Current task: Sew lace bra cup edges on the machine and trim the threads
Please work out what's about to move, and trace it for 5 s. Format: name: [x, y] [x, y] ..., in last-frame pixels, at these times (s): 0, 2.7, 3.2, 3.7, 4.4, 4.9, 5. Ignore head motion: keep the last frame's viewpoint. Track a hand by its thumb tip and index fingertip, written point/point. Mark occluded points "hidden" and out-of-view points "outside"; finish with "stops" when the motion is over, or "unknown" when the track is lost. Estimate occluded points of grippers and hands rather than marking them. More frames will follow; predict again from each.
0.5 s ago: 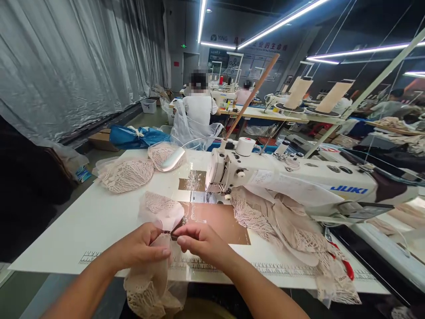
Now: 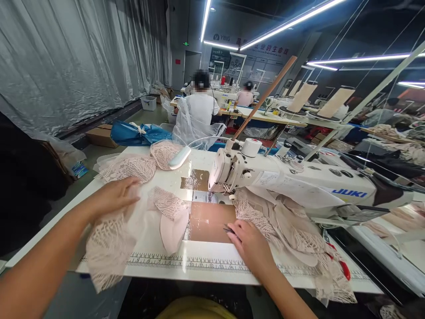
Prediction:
pink lace bra cup with mesh panel: [110, 244] hidden [133, 211] stops
padded pink lace bra cup: [171, 220] hidden [218, 243] [214, 235] [209, 228] [218, 224] [211, 238]
black thread snips: [229, 230] [263, 240] stops

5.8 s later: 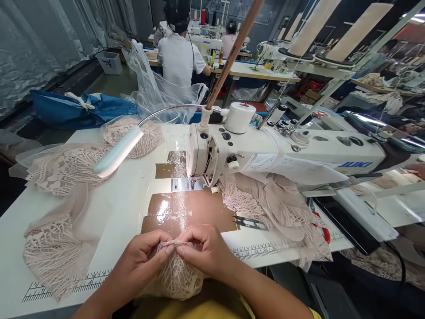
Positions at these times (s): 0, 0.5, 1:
padded pink lace bra cup: [177, 272] [187, 274] [146, 235]
left hand: [175, 246]/[176, 257] [181, 261]/[179, 261] [139, 215]/[137, 211]
right hand: [180, 249]/[180, 249] [185, 252]/[188, 254] [207, 220]/[204, 220]

